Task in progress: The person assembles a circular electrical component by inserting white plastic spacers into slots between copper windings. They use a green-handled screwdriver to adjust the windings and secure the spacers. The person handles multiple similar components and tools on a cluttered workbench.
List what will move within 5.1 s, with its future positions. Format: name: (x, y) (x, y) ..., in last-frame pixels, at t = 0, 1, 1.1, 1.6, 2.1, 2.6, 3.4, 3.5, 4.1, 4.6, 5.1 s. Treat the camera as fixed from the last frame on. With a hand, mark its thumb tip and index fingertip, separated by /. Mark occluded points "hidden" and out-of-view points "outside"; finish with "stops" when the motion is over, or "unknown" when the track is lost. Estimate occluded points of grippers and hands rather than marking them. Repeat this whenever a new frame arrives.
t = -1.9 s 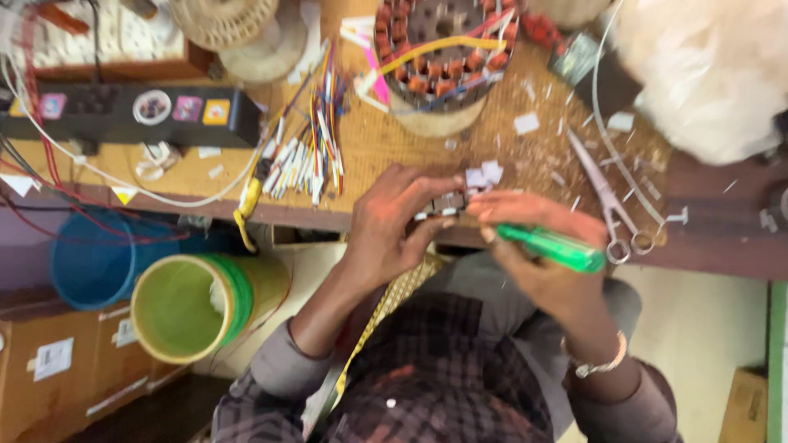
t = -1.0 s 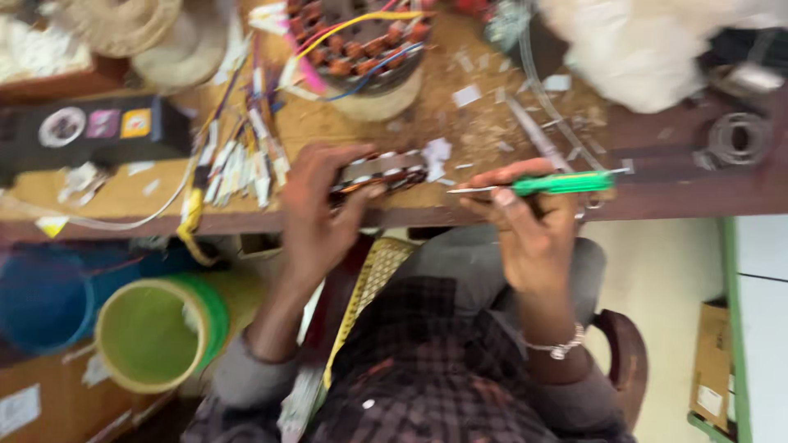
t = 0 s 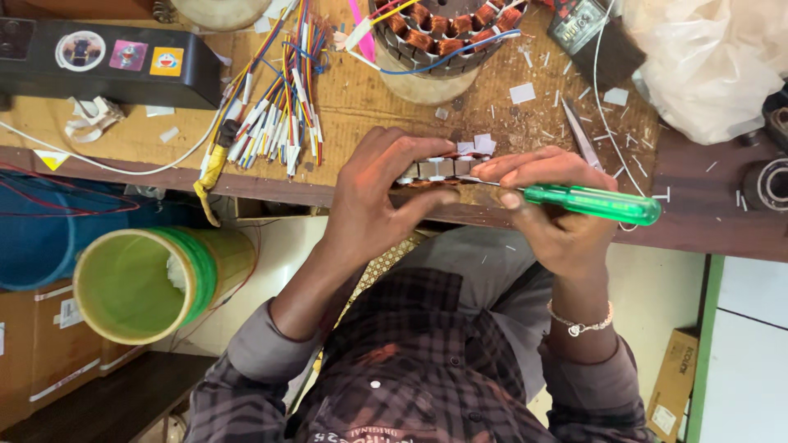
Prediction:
copper-wound stator without lead wires: (441, 170) (443, 187) (442, 197) (444, 203) (441, 203) (436, 206) (427, 199) (427, 201) (425, 202) (422, 202) (415, 198)
green-handled screwdriver: (561, 197) (623, 198) (620, 166) (611, 173) (594, 231) (566, 246) (570, 224) (568, 227) (560, 232) (551, 226) (546, 215)
left hand: (447, 194)/(445, 144) (441, 212)/(449, 156) (439, 230)/(434, 156) (431, 240)/(426, 173) (429, 248)/(399, 170) (430, 250)/(418, 183) (389, 223)/(412, 200) (383, 224)/(413, 200) (379, 223)/(410, 200) (389, 222)/(406, 203) (400, 230)/(396, 200)
right hand: (496, 188)/(511, 177) (562, 182)/(573, 169) (578, 168)/(575, 157) (567, 181)/(577, 170) (541, 237)/(578, 220) (508, 232)/(543, 226) (514, 225)/(542, 219) (513, 229)/(540, 222) (512, 231)/(537, 222) (511, 232)/(534, 218) (510, 224)/(526, 206)

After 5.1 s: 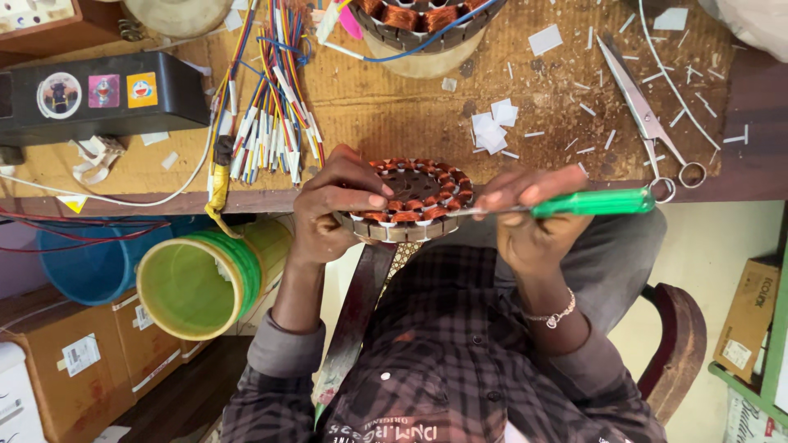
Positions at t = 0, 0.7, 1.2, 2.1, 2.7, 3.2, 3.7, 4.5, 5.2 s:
copper-wound stator without lead wires: (405, 197) (407, 200) (409, 199) (406, 201) (412, 203) (410, 202) (411, 206) (418, 207) (462, 307)
green-handled screwdriver: (557, 206) (549, 226) (570, 200) (529, 258) (583, 150) (540, 136) stops
left hand: (394, 232)/(383, 204) (389, 244)/(380, 204) (389, 241)/(381, 204) (378, 246)/(376, 206) (379, 234)/(380, 210) (384, 245)/(380, 211) (386, 241)/(383, 217) (385, 240)/(383, 218) (434, 314)/(463, 275)
right hand: (515, 216)/(534, 190) (501, 225)/(536, 204) (532, 193)/(563, 178) (486, 247)/(507, 235) (535, 162)/(550, 146) (494, 178)/(497, 171) (449, 231)/(449, 203) (463, 205)/(471, 195) (480, 383)/(469, 197)

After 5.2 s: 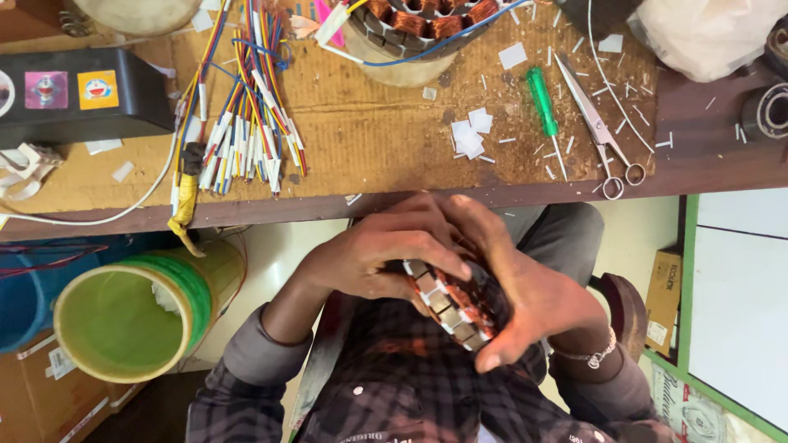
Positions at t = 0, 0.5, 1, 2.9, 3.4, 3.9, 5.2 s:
copper-wound stator without lead wires: (456, 299) (418, 144) (374, 159) stops
left hand: (441, 303)/(469, 261) (274, 242)/(192, 164) (271, 235)/(299, 189) unknown
right hand: (487, 369)/(461, 189) (384, 220)/(351, 109) (630, 224)/(645, 208) (428, 201)/(430, 199) (402, 168)/(404, 167) (405, 181)/(407, 181) (751, 60)/(743, 52)

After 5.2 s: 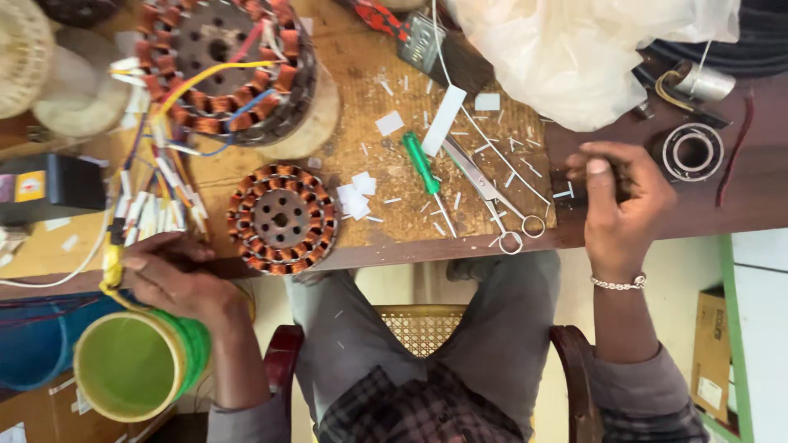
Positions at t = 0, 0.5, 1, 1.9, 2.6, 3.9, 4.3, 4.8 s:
copper-wound stator without lead wires: (282, 219) (282, 219) (292, 243) (300, 243) stops
small white spacer piece: hidden hidden hidden (343, 221) (344, 220) (292, 373) (297, 360) (304, 332)
left hand: (127, 264)/(175, 247) (310, 315)/(267, 232) (308, 306)/(315, 209) (314, 303)/(204, 273) (300, 358)/(228, 324) (326, 356)/(328, 349) (323, 351)/(317, 345) (310, 359)/(284, 321)
right hand: (593, 155)/(585, 148) (638, 152)/(629, 138) (636, 163)/(628, 151) (463, 195)/(460, 182) (389, 199)/(383, 179) (336, 365)/(338, 345) (343, 345)/(342, 334) (354, 310)/(353, 304)

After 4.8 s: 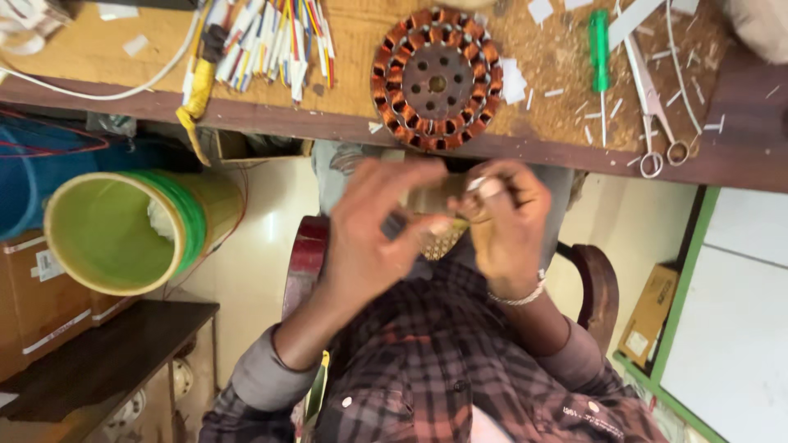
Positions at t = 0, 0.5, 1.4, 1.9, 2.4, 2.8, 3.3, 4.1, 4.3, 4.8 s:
copper-wound stator without lead wires: (437, 81) (456, 80) (452, 89) (428, 88) (430, 95) (438, 96) (426, 87) (430, 78) (434, 90) (434, 90)
small white spacer piece: (475, 185) (598, 215) (561, 202) (455, 144) (441, 152) (453, 153) hidden hidden hidden hidden
left hand: (449, 223)/(436, 170) (428, 162)/(533, 66) (420, 156)/(407, 109) (438, 131)/(433, 116) (416, 125)/(414, 119) (415, 122)/(416, 118) (424, 138)/(425, 133) (424, 146)/(421, 150) (391, 170)/(391, 176) (460, 187)/(473, 168)
right hand: (488, 185)/(484, 178) (597, 216)/(589, 205) (558, 193)/(563, 189) (475, 148)/(481, 139) (471, 147)/(471, 144) (478, 138)/(477, 132) (442, 155)/(452, 131) (459, 163)/(465, 150) (486, 165)/(490, 163) (466, 186)/(472, 176)

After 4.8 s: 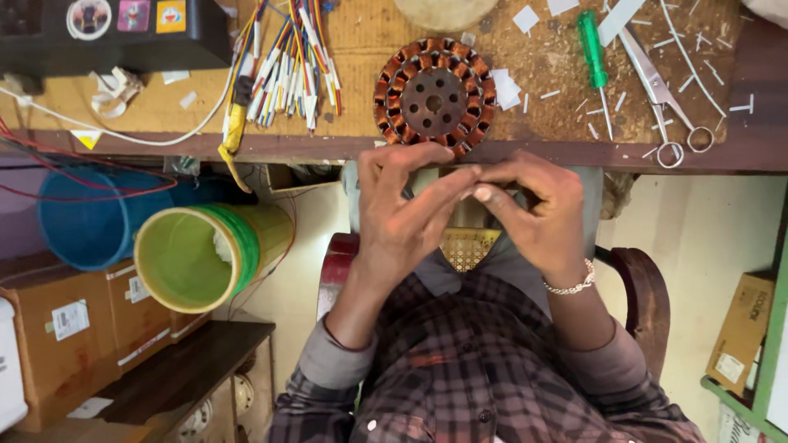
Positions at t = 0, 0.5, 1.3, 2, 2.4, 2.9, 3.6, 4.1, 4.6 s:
copper-wound stator without lead wires: (435, 101) (435, 101) (423, 108) (428, 104) (429, 106) (430, 109) (450, 90) (410, 56) (429, 100)
left hand: (463, 187)/(469, 166) (451, 181)/(444, 155) (471, 162)/(460, 137) (473, 165)/(467, 131) (472, 170)/(472, 137) (469, 179)/(478, 139) (462, 165)/(467, 70) (401, 86)/(361, 40) (419, 101)/(392, 67)
right hand: (475, 188)/(480, 178) (559, 154)/(549, 157) (554, 175)/(549, 186) (520, 164)/(518, 176) (505, 156)/(507, 170) (563, 142)/(547, 153) (626, 141)/(622, 137) (625, 137)/(616, 133) (541, 180)/(533, 177)

